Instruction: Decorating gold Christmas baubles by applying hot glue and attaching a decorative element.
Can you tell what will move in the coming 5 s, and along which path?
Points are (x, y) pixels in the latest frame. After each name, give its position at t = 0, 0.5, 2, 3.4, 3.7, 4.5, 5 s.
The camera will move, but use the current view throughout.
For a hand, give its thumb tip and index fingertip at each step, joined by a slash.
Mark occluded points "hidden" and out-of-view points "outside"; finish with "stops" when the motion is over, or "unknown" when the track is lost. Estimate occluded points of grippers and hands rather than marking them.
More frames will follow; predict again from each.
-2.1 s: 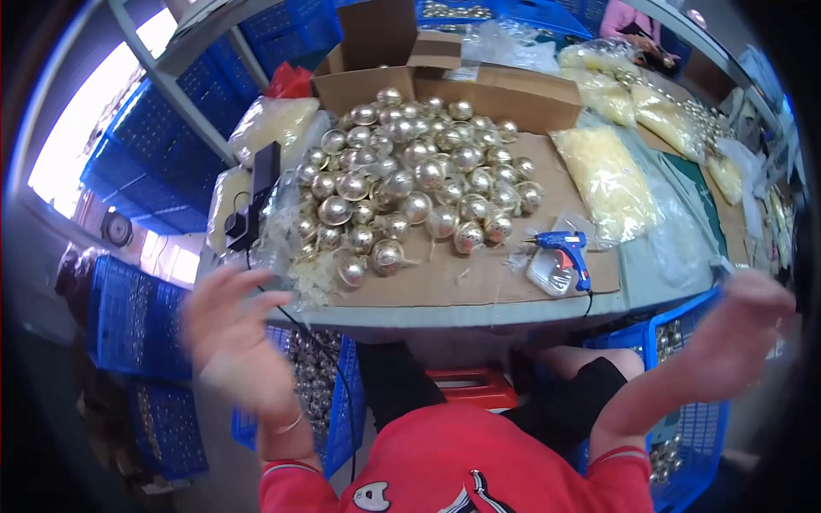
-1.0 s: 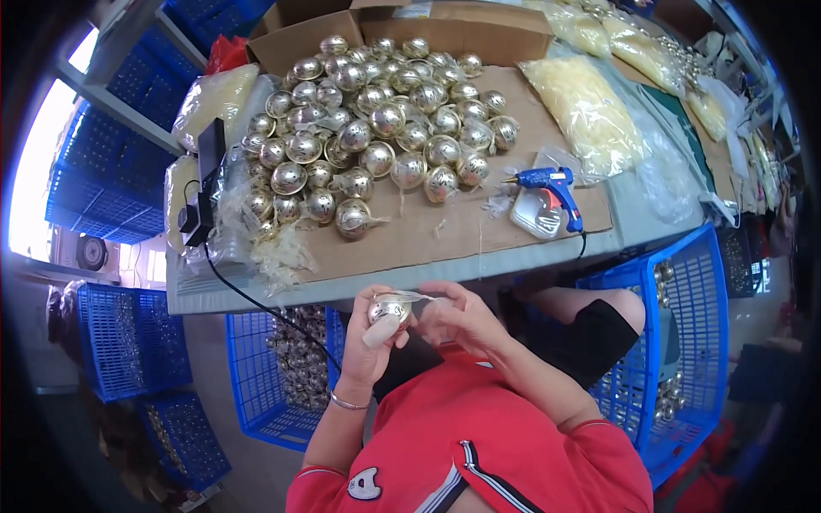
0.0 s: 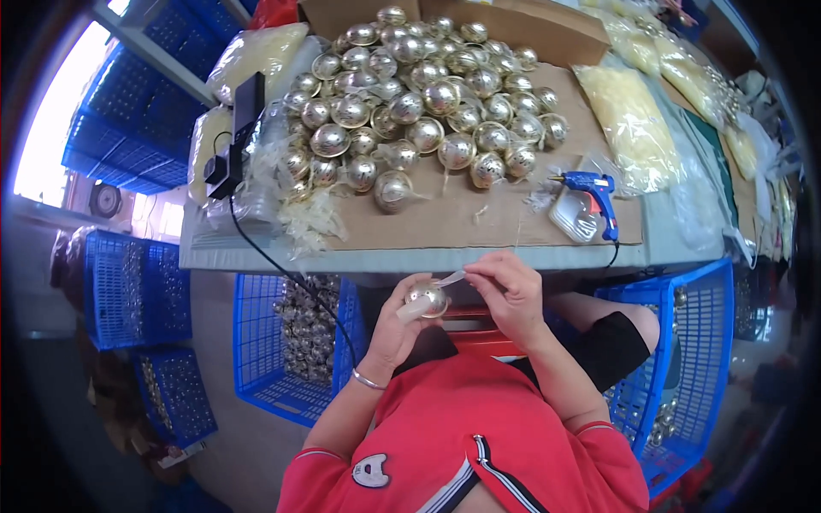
blue hot glue gun: (594, 191) (594, 191) (603, 189) (486, 293) (569, 226) (592, 197) (592, 197)
gold bauble: (427, 300) (453, 295) (422, 286) (416, 285) (383, 289) (355, 318) (353, 314)
left hand: (429, 299)/(431, 276) (448, 306)/(451, 281) (417, 277)/(387, 233) (366, 268)/(379, 235) (328, 276)/(345, 238) (300, 315)/(316, 276) (303, 308)/(322, 271)
right hand: (475, 276)/(471, 268) (482, 278)/(486, 272) (608, 217)/(617, 216) (472, 316)/(472, 306) (567, 260)/(564, 240) (381, 244)/(384, 237) (404, 238)/(407, 223)

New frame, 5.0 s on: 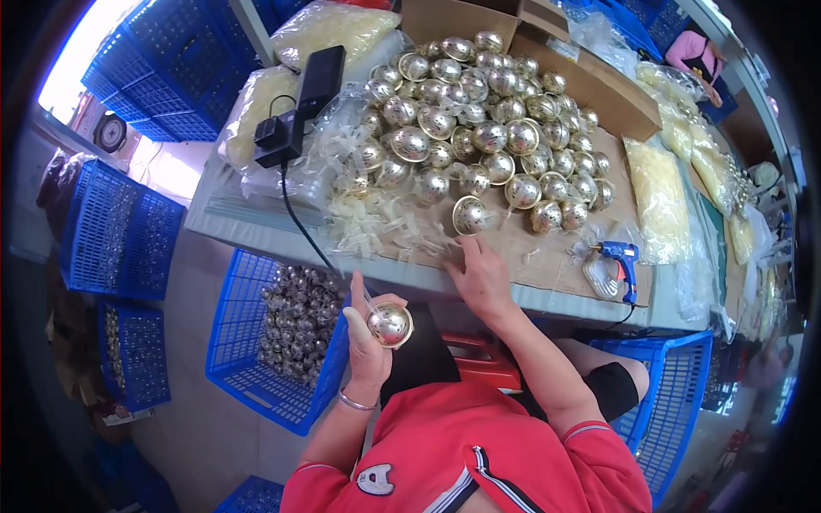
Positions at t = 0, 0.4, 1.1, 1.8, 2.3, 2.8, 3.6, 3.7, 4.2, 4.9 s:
gold bauble: (390, 324) (399, 325) (447, 308) (465, 316) (358, 327) hidden hidden hidden hidden hidden
gold bauble: (545, 215) (545, 215) (545, 215) (545, 215) (545, 215) (538, 219) (481, 312) (481, 315) (489, 339) (492, 326)
sheer cream ribbon bow: hidden (433, 239) (461, 307) (463, 310) (356, 323) hidden hidden hidden hidden hidden
left hand: (341, 309)/(359, 272) (352, 308)/(369, 272) (409, 298)/(426, 252) (459, 300)/(443, 258) (324, 301)/(329, 271) (284, 307)/(298, 287) (468, 289)/(482, 286) (466, 294)/(477, 288) (478, 328)/(482, 317) (487, 329)/(467, 280)
right hand: (451, 258)/(459, 244) (443, 232)/(452, 224) (480, 313)/(483, 310) (485, 311)/(490, 310) (523, 274)/(532, 270) (523, 231)/(548, 201) (519, 314)/(520, 302) (527, 308)/(527, 303) (527, 304)/(526, 299) (512, 328)/(517, 319)

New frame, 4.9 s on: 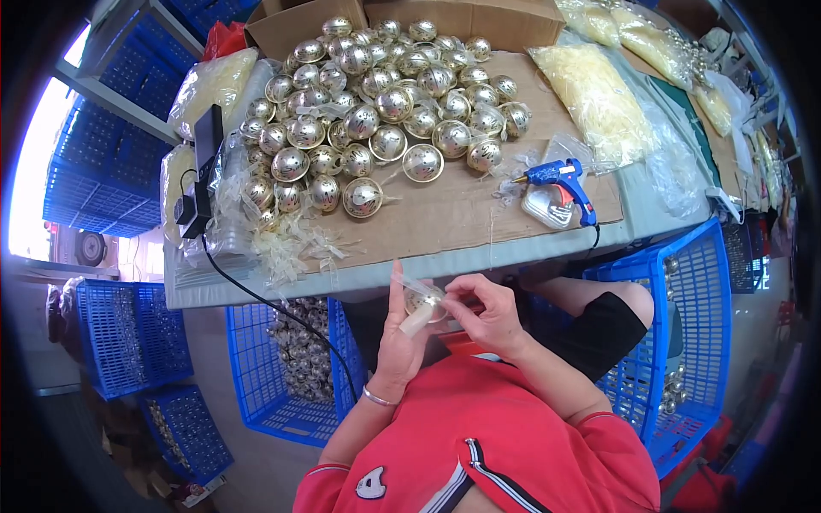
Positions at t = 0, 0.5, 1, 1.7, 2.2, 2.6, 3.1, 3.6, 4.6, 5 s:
blue hot glue gun: (559, 178) (559, 178) (567, 174) (465, 292) (464, 291) (526, 225) (559, 173) stops
gold bauble: (426, 305) (426, 300) (396, 300) (388, 292) (391, 292) (371, 296) (337, 315) (326, 329) (333, 329) (338, 309)
sheer cream ribbon bow: hidden hidden hidden hidden hidden hidden hidden hidden (334, 241) (351, 240)
left hand: (427, 308)/(396, 265) (428, 289)/(389, 254) (376, 290)/(352, 250) (348, 284)/(352, 247) (351, 283)/(356, 246) (321, 291)/(327, 252) (286, 316)/(293, 276) (280, 334)/(284, 291) (289, 330)/(293, 289) (292, 306)/(300, 267)
right hand: (448, 300)/(449, 290) (476, 283)/(477, 276) (579, 205)/(588, 194) (459, 321)/(461, 314) (457, 319)/(452, 304) (530, 256)/(523, 245) (568, 190)/(577, 187) (326, 225)/(333, 214) (347, 240)/(345, 232) (374, 233)/(368, 225)

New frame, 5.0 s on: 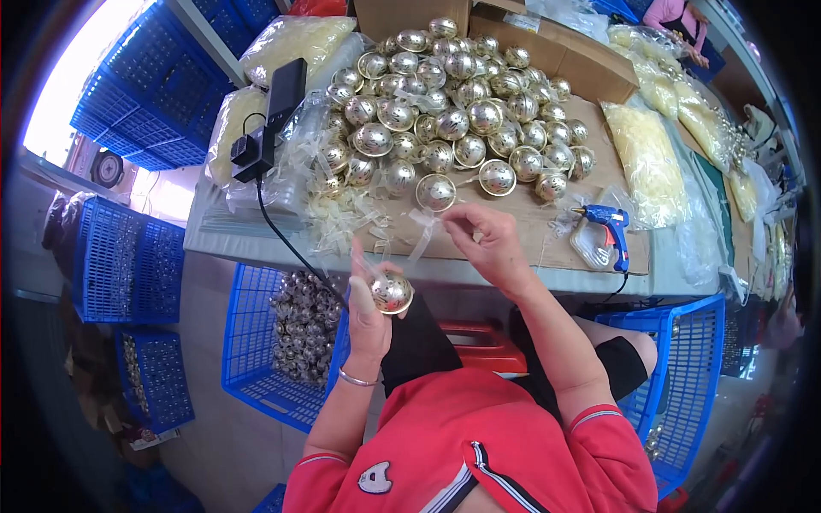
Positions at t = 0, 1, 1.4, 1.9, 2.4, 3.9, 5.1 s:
gold bauble: (390, 292) (421, 286) (360, 298) hidden hidden hidden hidden
gold bauble: (435, 192) (435, 192) (435, 192) (435, 192) (435, 192) (443, 195) (458, 273)
sheer cream ribbon bow: (425, 228) (421, 283) (358, 295) hidden hidden hidden hidden
sheer cream ribbon bow: hidden hidden (459, 264) (465, 221) hidden hidden (470, 227)
left hand: (347, 277)/(354, 242) (410, 267)/(388, 230) (328, 277)/(322, 246) (254, 319)/(261, 322) (334, 264)/(330, 242) (453, 205)/(446, 177) (478, 287)/(459, 252)
right hand: (448, 228)/(446, 219) (445, 279)/(445, 273) (467, 257)/(467, 254) (483, 220)/(486, 216) (449, 223)/(463, 182) (470, 260)/(462, 249) (505, 234)/(500, 235)

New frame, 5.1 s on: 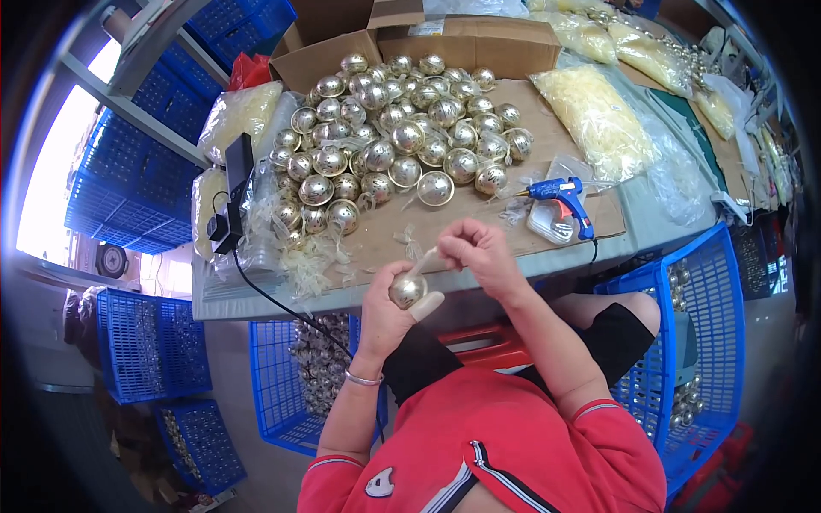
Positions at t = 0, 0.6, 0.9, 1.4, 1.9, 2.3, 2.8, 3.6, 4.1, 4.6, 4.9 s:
blue hot glue gun: (561, 195) (561, 195) (561, 195) (561, 195) (561, 195) (561, 195) (561, 195) (560, 189) (558, 238) (482, 291) (472, 289)
gold bauble: (408, 290) (441, 316) (441, 311) (445, 305) (440, 306) (447, 304) (441, 295) (412, 301) (389, 289) (408, 292) (407, 291)
left hand: (436, 297)/(411, 270) (432, 309)/(434, 298) (443, 317)/(443, 296) (446, 309)/(447, 291) (458, 312)/(457, 284) (444, 293)/(421, 261) (436, 285)/(407, 253) (422, 294)/(380, 250) (344, 282)/(357, 244) (361, 280)/(371, 242) (363, 278)/(374, 241)
right hand: (443, 241)/(440, 244) (464, 270)/(464, 264) (458, 283)/(459, 271) (473, 290)/(474, 278) (477, 285)/(482, 273) (461, 291)/(469, 278) (454, 292)/(460, 282) (568, 214)/(581, 203) (538, 279)/(534, 254) (474, 321)/(478, 311) (466, 318)/(471, 310)

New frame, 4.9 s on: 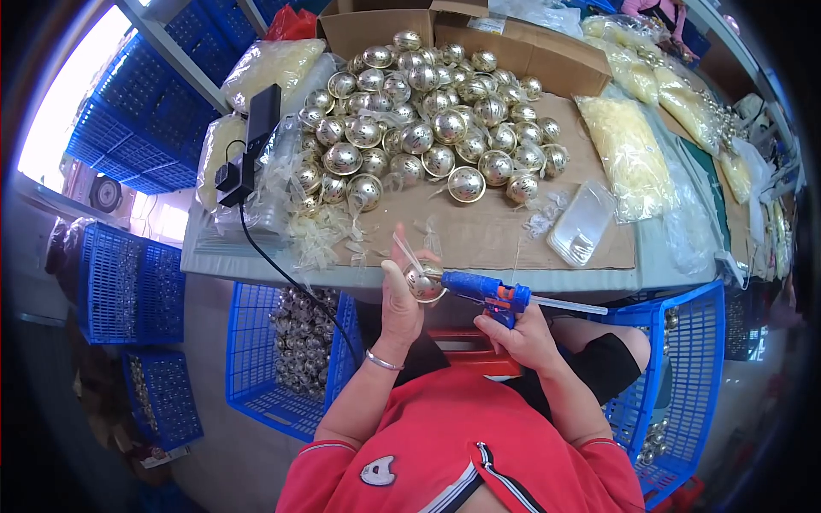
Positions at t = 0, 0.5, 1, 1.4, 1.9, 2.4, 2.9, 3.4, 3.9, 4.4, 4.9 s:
blue hot glue gun: (491, 294) (508, 279) (584, 216) stops
gold bauble: (425, 282) (417, 283) (377, 291) (378, 295) (380, 298) (402, 284) (430, 282) (435, 285) (433, 285) (396, 306) hidden
sheer cream ribbon bow: (430, 233) (430, 233) (430, 233) (430, 233) (433, 232) (438, 280) (441, 281) (440, 286) (438, 283) (397, 302) hidden
left hand: (383, 260)/(395, 224) (368, 262)/(384, 228) (327, 277)/(341, 240) (328, 281)/(341, 246) (333, 284)/(345, 247) (363, 265)/(372, 233) (409, 277)/(415, 232) (430, 267)/(412, 232) (422, 259)/(416, 233) (369, 278)/(371, 253) (220, 329)/(233, 325)
right hand: (478, 320)/(481, 314) (501, 309)/(503, 298) (590, 236)/(595, 229) (495, 236)/(496, 228) (430, 231)/(442, 223) (453, 277)/(447, 271) (447, 292)/(456, 271) (456, 284)/(465, 273) (454, 276)/(463, 263) (438, 287)/(438, 275) (452, 301)/(444, 299)

